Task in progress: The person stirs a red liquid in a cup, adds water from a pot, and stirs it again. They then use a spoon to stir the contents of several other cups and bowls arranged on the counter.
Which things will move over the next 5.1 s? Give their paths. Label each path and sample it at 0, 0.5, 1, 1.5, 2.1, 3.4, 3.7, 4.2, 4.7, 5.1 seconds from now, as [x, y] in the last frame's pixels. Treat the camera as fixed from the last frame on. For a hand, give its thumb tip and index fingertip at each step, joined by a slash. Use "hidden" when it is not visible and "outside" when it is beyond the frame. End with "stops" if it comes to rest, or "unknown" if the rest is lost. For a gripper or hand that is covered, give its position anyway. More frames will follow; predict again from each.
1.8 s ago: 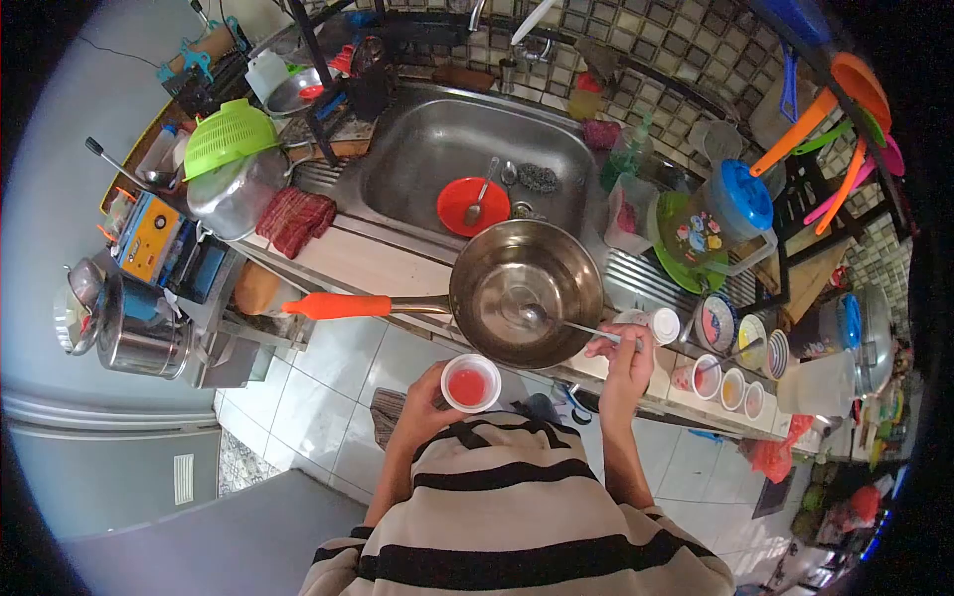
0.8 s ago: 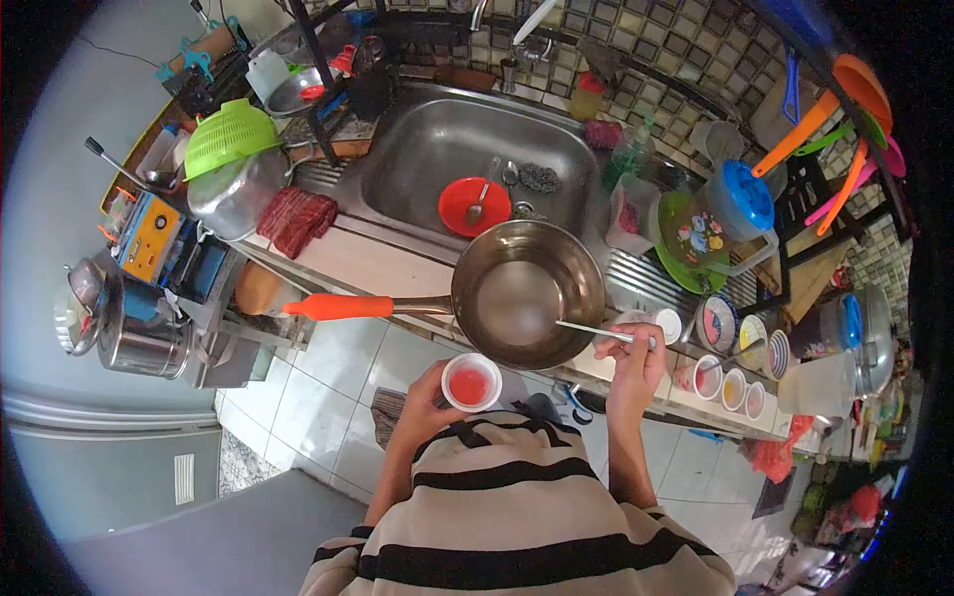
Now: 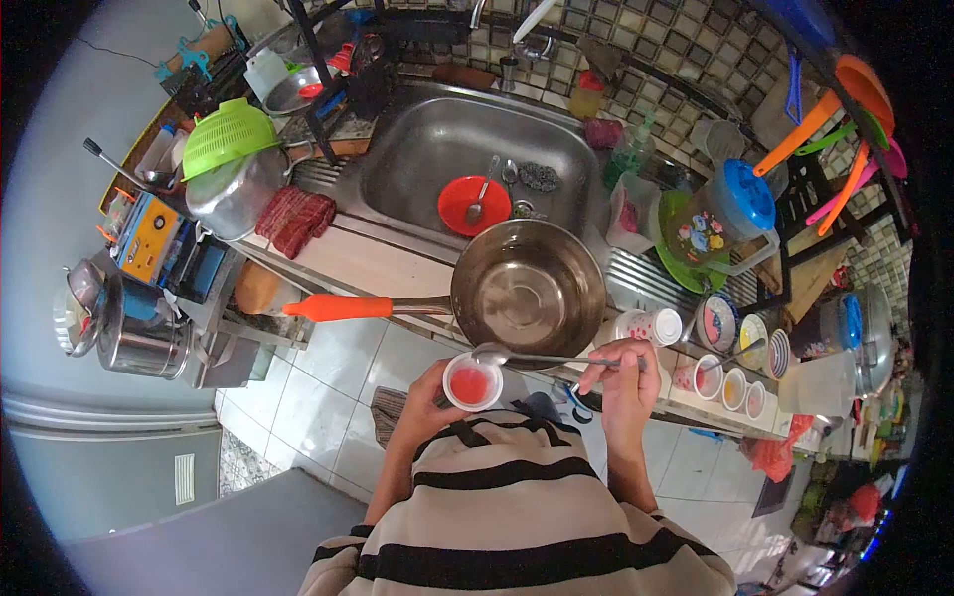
white plastic cup of bright red liquid: [473, 383] [470, 382] [470, 385] [470, 385] [471, 387] [575, 412] [681, 439] [760, 462] [771, 437] [773, 419]
long metal spoon: [549, 359] [563, 339] [548, 360] [573, 333] [550, 361] hidden hidden hidden hidden hidden
left hand: [478, 408]/[468, 364] [476, 408]/[465, 364] [477, 409]/[467, 365] [473, 412]/[465, 367] [476, 413]/[467, 368] [569, 441]/[574, 389] [672, 465]/[686, 418] [753, 483]/[763, 448] [768, 456]/[773, 423] [773, 434]/[776, 403]
right hand: [633, 350]/[612, 354] [623, 332]/[609, 335] [633, 351]/[615, 354] [631, 333]/[615, 335] [632, 352]/[613, 357] [634, 443]/[640, 430] [731, 486]/[739, 476] [792, 492]/[799, 489] [802, 457]/[807, 452] [808, 421]/[811, 416]

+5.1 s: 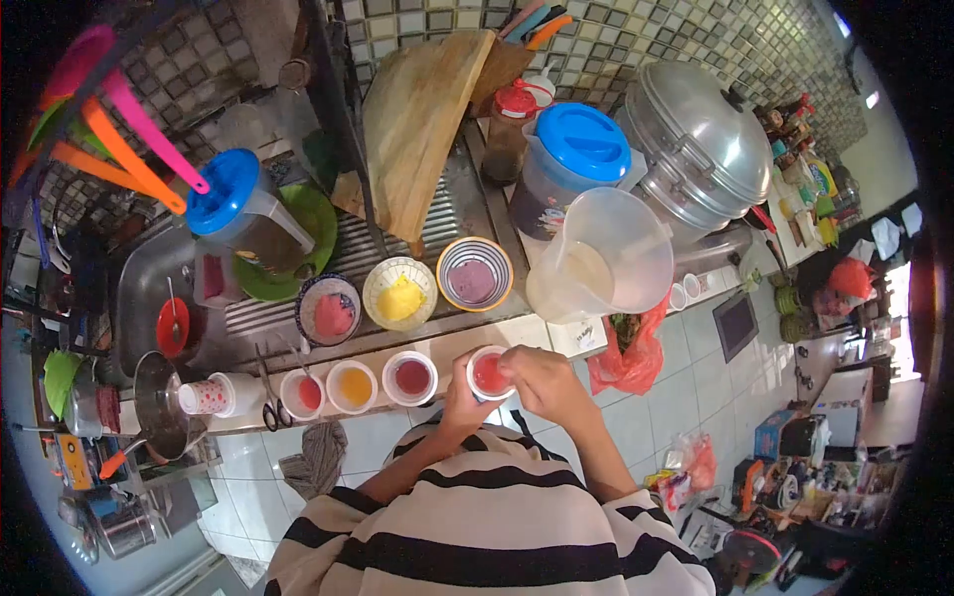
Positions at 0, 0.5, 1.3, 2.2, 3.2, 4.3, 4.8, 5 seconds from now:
white plastic cup of bright red liquid: [490, 372] [479, 360] [469, 362] stops
left hand: [510, 390]/[481, 351] [507, 373]/[472, 340] [499, 375]/[459, 342] stops
right hand: [508, 376]/[506, 369] [503, 376]/[500, 366] [492, 365]/[484, 360] [487, 365]/[477, 361] [491, 375]/[478, 378] [481, 373]/[473, 376] [484, 361]/[477, 355] [485, 362]/[477, 363]

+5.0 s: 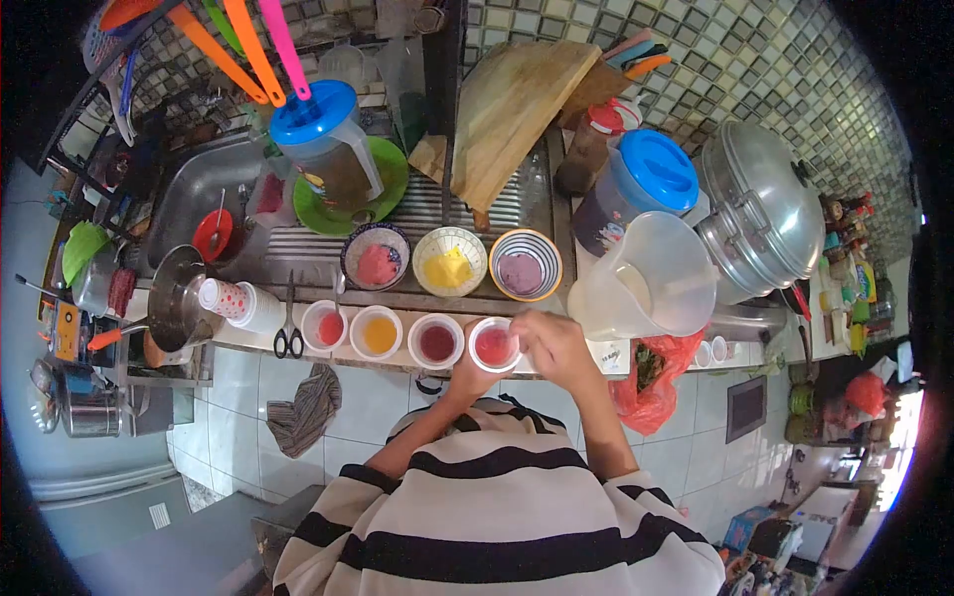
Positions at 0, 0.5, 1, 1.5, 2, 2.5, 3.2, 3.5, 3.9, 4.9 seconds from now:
right hand: [520, 339]/[512, 338] [514, 350]/[506, 346] [511, 352]/[502, 348] [510, 351]/[502, 345] [514, 345]/[505, 339] [515, 352]/[509, 350] [509, 346]/[503, 341] [506, 354]/[496, 348] [508, 350]/[503, 347] [512, 341]/[508, 337]

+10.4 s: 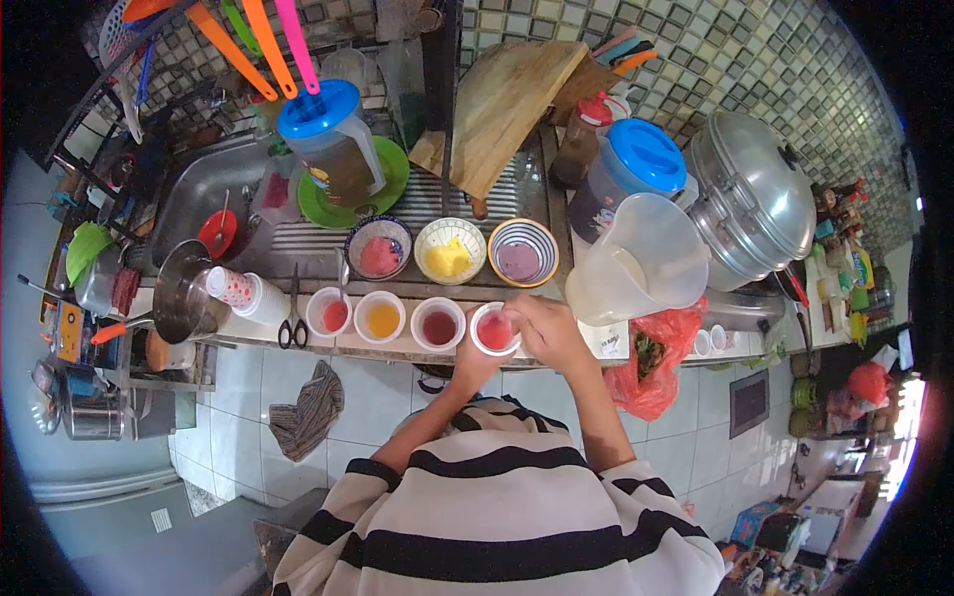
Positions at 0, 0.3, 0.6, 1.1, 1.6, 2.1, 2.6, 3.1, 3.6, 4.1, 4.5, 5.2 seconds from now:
white plastic cup of bright red liquid: [495, 329] [496, 329] [500, 328] [553, 321] [560, 315] stops
long metal spoon: [504, 322] [511, 328] [519, 328] [569, 324] [584, 323] [507, 328] [486, 319] [484, 316] [483, 312] [483, 317] [484, 312] hidden
white plastic cup of dark purple liquid: [437, 325] [437, 325] [437, 325] [437, 325] [437, 324] [475, 324] stops
left hand: [515, 345]/[491, 309] [517, 349]/[493, 311] [500, 369]/[477, 328] [492, 386]/[486, 364] [451, 348]/[421, 323] [488, 342]/[465, 306] [492, 341]/[473, 305] stops
right hand: [516, 314]/[512, 313] [520, 318]/[517, 320] [529, 320]/[527, 325] [576, 320]/[575, 321] [607, 330]/[597, 331] [523, 326]/[524, 326] [489, 321]/[492, 314] [479, 318]/[476, 310] [489, 309]/[484, 301] [492, 313]/[487, 311] [493, 302]/[490, 299] [492, 316]/[486, 312]

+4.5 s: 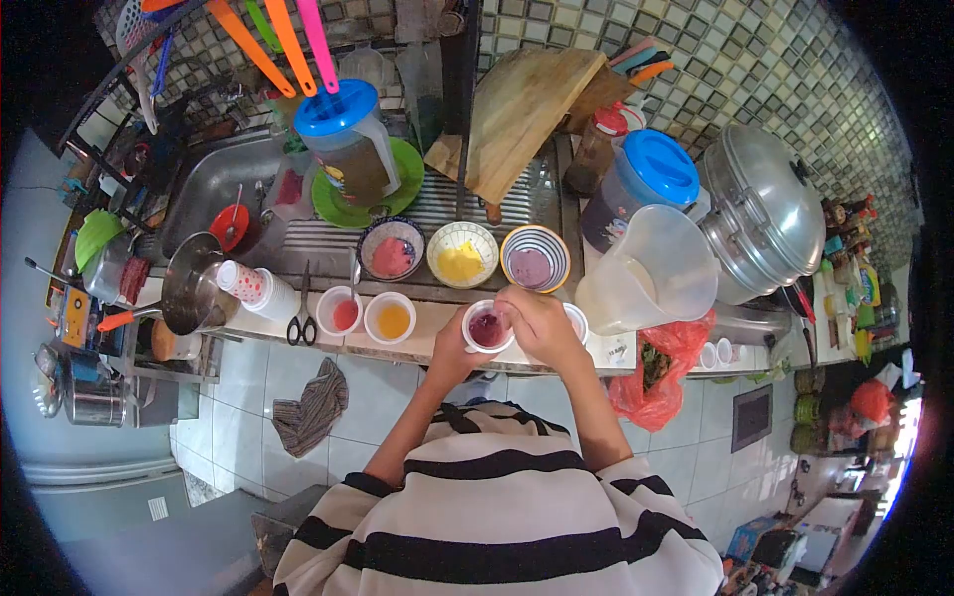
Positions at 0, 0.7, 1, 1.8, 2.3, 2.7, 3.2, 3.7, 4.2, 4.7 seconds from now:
long metal spoon: [495, 317] hidden hidden hidden [498, 326] [526, 356] [487, 435] [347, 484] [202, 469] [159, 381]
white plastic cup of dark purple liquid: [486, 328] [484, 327] [484, 327] [487, 328] [488, 329] [485, 351] [450, 398] [362, 457] [244, 450] [156, 417]
left hand: [501, 346]/[485, 310] [502, 346]/[486, 311] [502, 349]/[486, 312] [505, 349]/[487, 311] [504, 348]/[488, 313] [497, 373]/[481, 328] [464, 423]/[446, 372] [383, 476]/[351, 435] [260, 466]/[232, 435] [164, 429]/[151, 401]
right hand: [505, 307]/[502, 305] [502, 322]/[497, 317] [498, 327]/[492, 318] [502, 322]/[499, 319] [510, 323]/[503, 322] [570, 389]/[556, 376] [538, 497]/[532, 477] [362, 515]/[366, 504] [225, 501]/[225, 479] [166, 355]/[168, 360]

